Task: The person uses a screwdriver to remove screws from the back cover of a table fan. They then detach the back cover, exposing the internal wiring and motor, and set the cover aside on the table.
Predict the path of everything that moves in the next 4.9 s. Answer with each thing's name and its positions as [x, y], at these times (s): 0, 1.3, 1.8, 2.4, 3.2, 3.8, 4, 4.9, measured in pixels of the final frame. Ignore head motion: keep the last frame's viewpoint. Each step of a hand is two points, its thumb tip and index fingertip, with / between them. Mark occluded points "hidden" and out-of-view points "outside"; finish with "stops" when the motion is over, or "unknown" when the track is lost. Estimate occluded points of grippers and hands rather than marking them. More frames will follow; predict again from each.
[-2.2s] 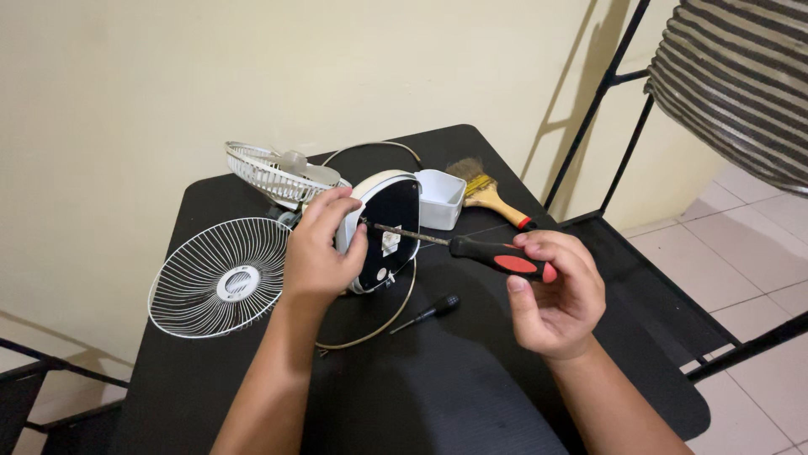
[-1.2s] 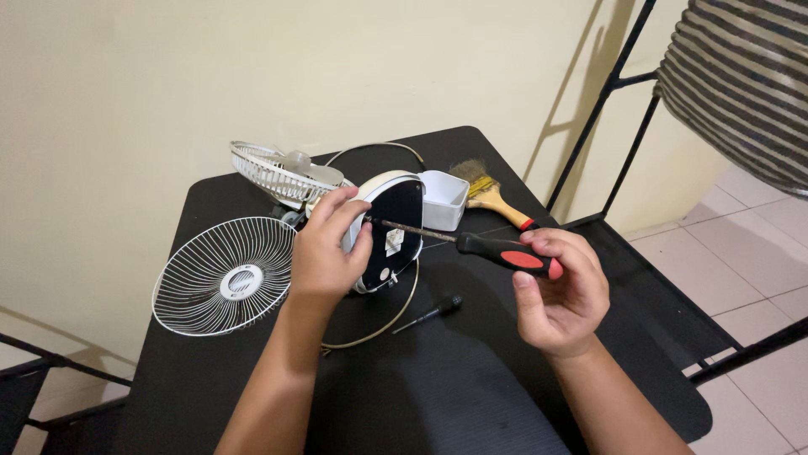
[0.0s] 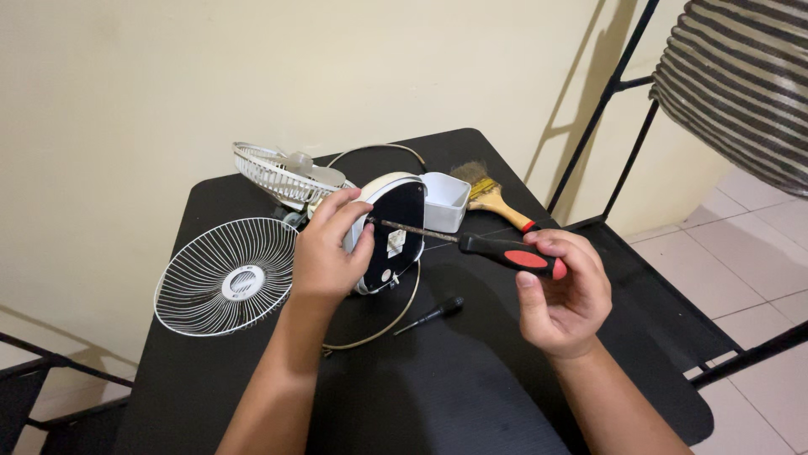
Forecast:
right hand: [523, 267]/[545, 244] [521, 268]/[544, 245] [525, 271]/[535, 243] [541, 268]/[533, 243] [537, 268]/[538, 241] [532, 258]/[544, 229] [534, 250]/[561, 213] [535, 257]/[543, 226]

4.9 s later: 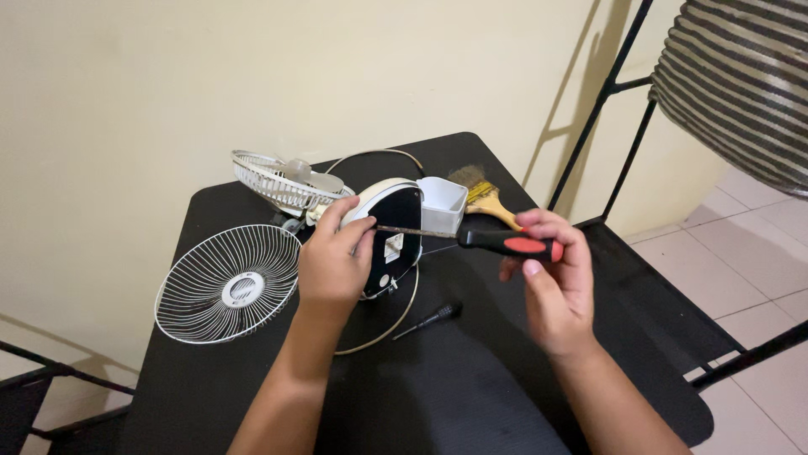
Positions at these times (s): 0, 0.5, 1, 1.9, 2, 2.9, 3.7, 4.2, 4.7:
red and black screwdriver: [470, 238] [472, 239] [472, 239] [464, 264] [453, 275] [432, 300] [430, 290] [443, 299] [425, 303]
left hand: [373, 232]/[372, 218] [375, 234]/[372, 219] [372, 237]/[371, 224] [351, 291]/[347, 286] [329, 323]/[330, 313] [334, 367]/[335, 354] [339, 366]/[332, 334] [342, 357]/[331, 322] [350, 320]/[345, 300]
right hand: [530, 261]/[538, 230] [536, 255]/[539, 232] [525, 252]/[541, 229] [546, 225]/[525, 234] [526, 231]/[509, 243] [488, 247]/[476, 252] [488, 239]/[474, 251] [492, 274]/[485, 268] [474, 299]/[470, 284]

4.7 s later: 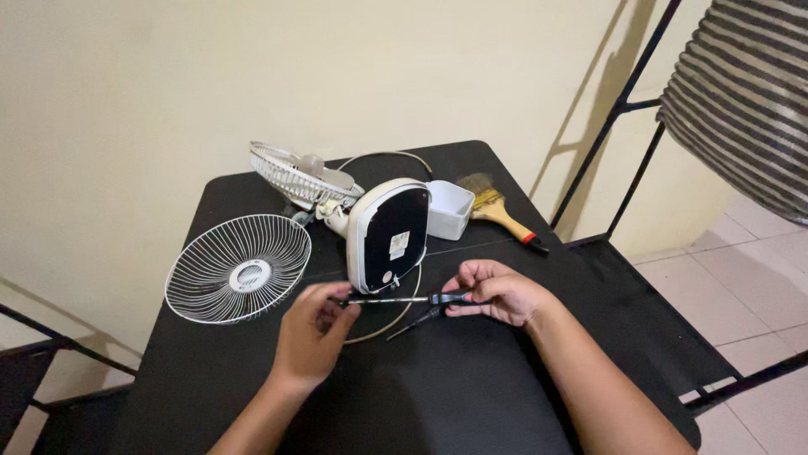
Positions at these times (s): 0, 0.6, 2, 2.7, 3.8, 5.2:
red and black screwdriver: [427, 300] [480, 249] [496, 236] [499, 222] stops
left hand: [353, 311]/[349, 292] [384, 253]/[331, 220] [387, 260]/[349, 223] stops
right hand: [475, 298]/[472, 284] [495, 255]/[488, 266] [506, 256]/[513, 246] [527, 213]/[551, 217] [555, 212]/[540, 228] [537, 235]/[538, 223]

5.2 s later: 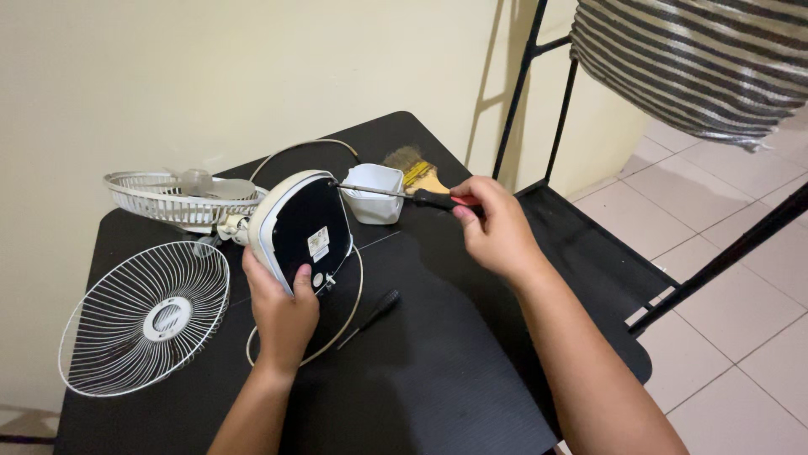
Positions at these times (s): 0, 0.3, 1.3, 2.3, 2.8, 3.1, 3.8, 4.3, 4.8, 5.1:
red and black screwdriver: [417, 197] [412, 196] [412, 206] [410, 206] [411, 212] [412, 210] [411, 205] [412, 210] [412, 214] [411, 217]
right hand: [459, 209]/[458, 196] [463, 190]/[458, 180] [444, 207]/[445, 198] [433, 223]/[444, 185] [438, 214]/[437, 204] [435, 222]/[441, 200] [434, 222]/[448, 198] [438, 227]/[443, 208] [454, 202]/[440, 213] [438, 234]/[439, 206]

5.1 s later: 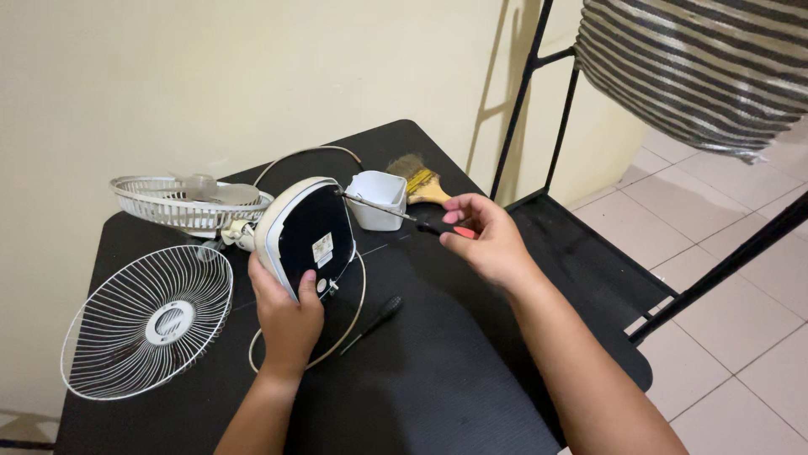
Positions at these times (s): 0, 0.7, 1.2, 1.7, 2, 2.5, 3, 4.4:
red and black screwdriver: [417, 222] [415, 230] [415, 228] [415, 232] [415, 235] [415, 240] stops
right hand: [444, 240]/[445, 212] [442, 230]/[434, 235] [435, 248]/[439, 223] [432, 254]/[440, 243] [432, 247]/[433, 239] [426, 255]/[436, 249] [423, 248]/[432, 241] [420, 264]/[417, 243]

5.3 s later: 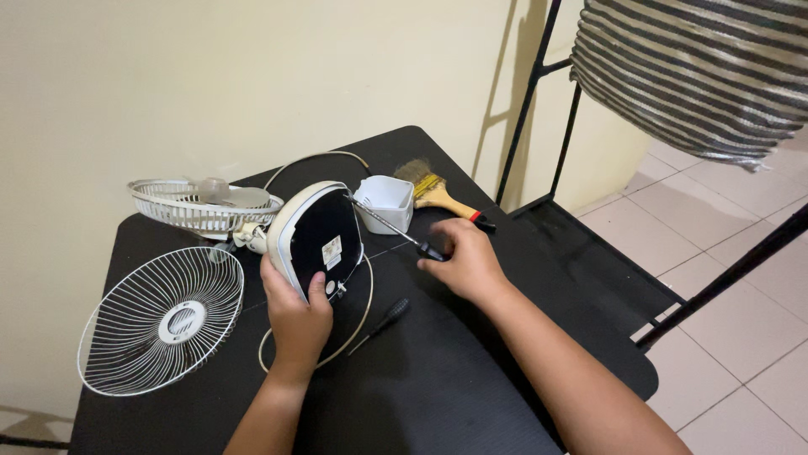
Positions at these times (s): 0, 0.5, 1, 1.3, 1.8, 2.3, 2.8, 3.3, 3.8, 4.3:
red and black screwdriver: [417, 244] [415, 247] [417, 245] [416, 247] [417, 244] [415, 250] [415, 247] [414, 251] [415, 259] [410, 287]
small metal screw: [347, 196] [350, 197] [349, 197] [350, 196] [350, 196] [351, 198] [352, 202] [350, 208] [346, 219] [327, 272]
left hand: [319, 276]/[270, 247] [320, 275]/[271, 247] [322, 276]/[270, 248] [320, 275]/[269, 247] [320, 276]/[271, 247] [321, 276]/[270, 248] [320, 277]/[271, 248] [322, 275]/[270, 248] [322, 275]/[269, 249] [303, 296]/[267, 250]
right hand: [426, 266]/[436, 235] [416, 265]/[428, 254] [415, 261]/[432, 241] [423, 266]/[430, 252] [422, 260]/[420, 246] [413, 267]/[424, 246] [420, 257]/[419, 246] [419, 263]/[419, 255] [424, 268]/[422, 262] [421, 293]/[418, 287]

